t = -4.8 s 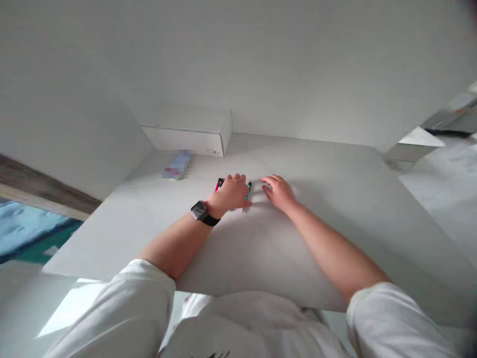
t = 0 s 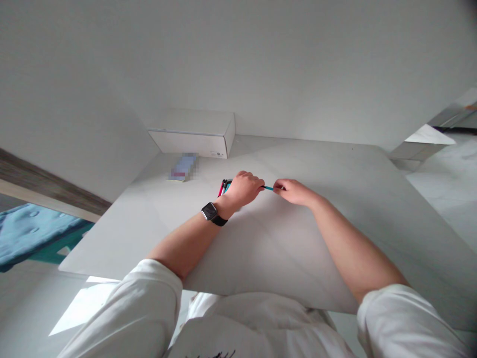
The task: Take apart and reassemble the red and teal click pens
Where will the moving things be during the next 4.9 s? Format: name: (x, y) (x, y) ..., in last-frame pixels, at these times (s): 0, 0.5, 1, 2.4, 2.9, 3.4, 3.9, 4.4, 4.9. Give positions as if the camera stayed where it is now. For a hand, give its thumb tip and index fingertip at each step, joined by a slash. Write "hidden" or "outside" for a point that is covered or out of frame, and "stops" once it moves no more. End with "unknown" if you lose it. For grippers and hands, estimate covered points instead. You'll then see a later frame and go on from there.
teal click pen barrel: (271, 188) (274, 189) (298, 181) (298, 195) (300, 197) (303, 200) stops
thin white ink refill: hidden hidden (269, 187) (269, 190) (271, 188) (272, 187) (279, 183) (276, 188) (283, 181)
right hand: (275, 191)/(275, 192) (277, 190)/(275, 190) (297, 183)/(294, 182) (296, 196)/(293, 189) (274, 190)/(272, 192) (277, 189)/(275, 190) (288, 186)/(285, 186) (283, 189)/(281, 190) (294, 183)/(290, 183)

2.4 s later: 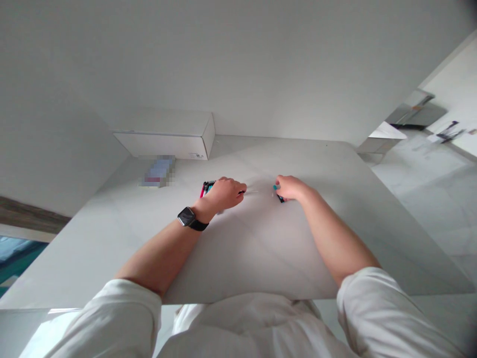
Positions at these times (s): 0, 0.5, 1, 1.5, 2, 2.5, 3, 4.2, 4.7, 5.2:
thin white ink refill: (251, 190) (253, 188) (253, 187) (260, 182) (257, 187) (264, 180) (264, 197) (268, 200) stops
small metal spring: hidden hidden hidden hidden hidden hidden hidden (250, 190) (252, 186) (259, 196)
left hand: (241, 194)/(243, 193) (249, 190)/(249, 190) (245, 190)/(244, 189) (244, 189)/(244, 188) (246, 189)/(245, 191) (242, 189)/(241, 191) (243, 191)/(242, 192) (246, 190)/(245, 191) (249, 187)/(247, 187) (248, 195)/(246, 186)
right hand: (279, 193)/(276, 186) (256, 189)/(255, 191) (259, 188)/(258, 189) (270, 183)/(267, 184) (266, 187)/(264, 188) (275, 180)/(272, 180) (270, 187)/(264, 190) (258, 188)/(255, 189) (253, 185)/(253, 185) (262, 194)/(259, 196)

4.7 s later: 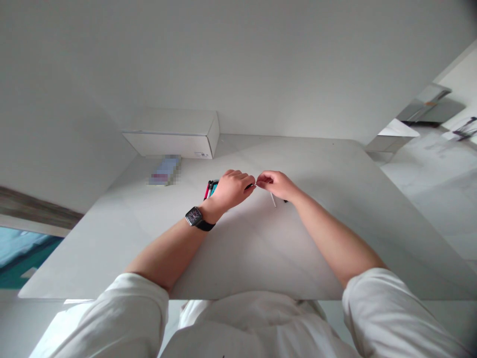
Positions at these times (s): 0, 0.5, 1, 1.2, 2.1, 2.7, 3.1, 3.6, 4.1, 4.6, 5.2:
black pen grip section: (250, 186) (249, 188) (251, 189) (251, 187) (256, 181) (258, 181) (257, 181) (257, 182) (265, 171) (273, 174) (260, 197)
small metal spring: (256, 185) (264, 195) stops
left hand: (254, 187)/(252, 186) (252, 194)/(251, 185) (255, 195)/(255, 183) (256, 195)/(257, 181) (252, 183)/(250, 184) (253, 183)/(251, 184) (253, 183)/(251, 185) (252, 183)/(251, 184) (246, 183)/(248, 184) (245, 193)/(245, 195) (246, 192)/(243, 193)
right hand: (258, 184)/(258, 184) (267, 193)/(263, 195) (255, 188)/(257, 192) (257, 189)/(256, 192) (260, 183)/(260, 184) (262, 176)/(262, 187) (261, 178)/(262, 186) (261, 181)/(262, 184) (269, 172)/(269, 170) (277, 173)/(276, 171) (263, 192)/(258, 192)

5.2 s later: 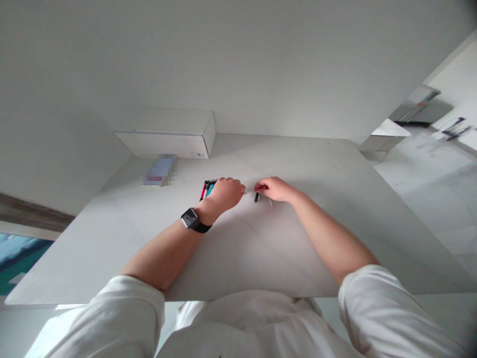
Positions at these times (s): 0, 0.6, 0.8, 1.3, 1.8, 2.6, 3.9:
silver pen tip cone: (245, 192) (244, 191) (245, 191) (246, 192) (245, 192) (244, 194) (244, 179)
left hand: (243, 192)/(240, 193) (244, 190)/(240, 192) (244, 192)/(240, 194) (245, 191)/(241, 194) (245, 191)/(240, 193) (241, 179)/(232, 187) (244, 180)/(245, 180)
right hand: (260, 191)/(255, 192) (257, 187)/(253, 187) (257, 186)/(254, 187) (257, 184)/(254, 186) (258, 183)/(255, 185) (276, 170)/(280, 176) (255, 194)/(250, 194)

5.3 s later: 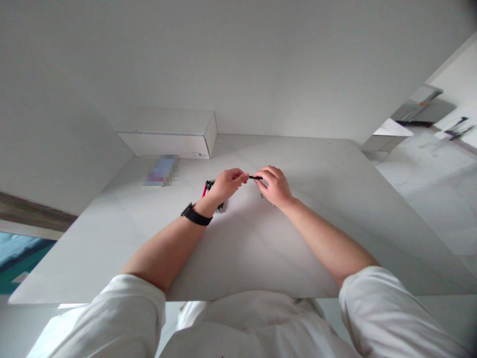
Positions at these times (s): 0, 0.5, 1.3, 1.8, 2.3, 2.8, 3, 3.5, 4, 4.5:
black pen grip section: (256, 178) (254, 177) (254, 176) (253, 176) (254, 176) (251, 186) stops
small metal spring: (262, 196) (262, 196) (262, 196) (262, 196) (262, 196) (261, 196) (261, 196) (261, 196) (256, 183) (256, 183)
silver pen tip cone: (249, 177) (247, 177) (246, 175) (246, 175) (246, 175) (244, 188) stops
left hand: (249, 174)/(246, 182) (249, 177)/(248, 177) (248, 176)/(247, 175) (248, 176)/(247, 175) (248, 176)/(247, 175) (251, 189)/(252, 186) stops
right hand: (257, 180)/(253, 178) (257, 179)/(254, 171) (258, 180)/(256, 178) (258, 180)/(257, 176) (258, 180)/(257, 177) (256, 187)/(254, 186) (255, 188)/(254, 187) (262, 196)/(260, 195) (260, 183)/(260, 184) (258, 184)/(258, 185)

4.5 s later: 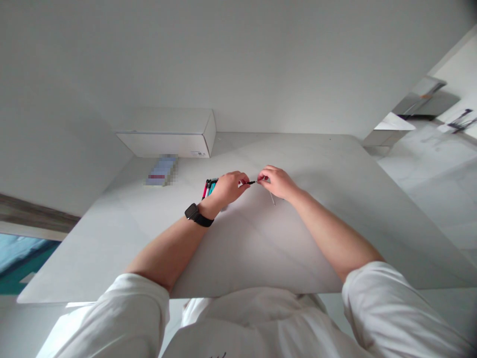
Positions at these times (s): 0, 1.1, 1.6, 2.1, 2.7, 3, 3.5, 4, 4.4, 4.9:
teal click pen barrel: (282, 193) (282, 193) (282, 193) (282, 193) (282, 193) (282, 193) (282, 193) (282, 189) (262, 181) (249, 178)
black pen grip section: (250, 183) (247, 169) (246, 169) (244, 174) (247, 178) (250, 179) (251, 182) (254, 202) stops
thin white ink refill: (273, 199) (266, 196) (260, 197) (261, 172) (260, 175) (262, 176) (263, 178) (264, 200) stops
silver pen tip cone: (241, 184) hidden hidden (237, 177) (239, 180) (241, 181) (243, 185) (244, 196) (245, 205) (245, 205)
left hand: (249, 186)/(249, 184) (247, 174)/(247, 173) (246, 174)/(245, 172) (243, 177)/(245, 173) (246, 180)/(249, 177) (250, 182)/(252, 179) (251, 185)/(254, 182) (254, 201)/(256, 198) (255, 183)/(255, 183) (249, 174)/(248, 176)
right hand: (259, 182)/(259, 183) (264, 187)/(264, 186) (264, 192)/(262, 192) (272, 170)/(267, 172) (268, 173)/(264, 174) (264, 175)/(260, 174) (272, 164)/(268, 162) (282, 190)/(285, 193) (262, 181)/(261, 178) (270, 177)/(270, 177)

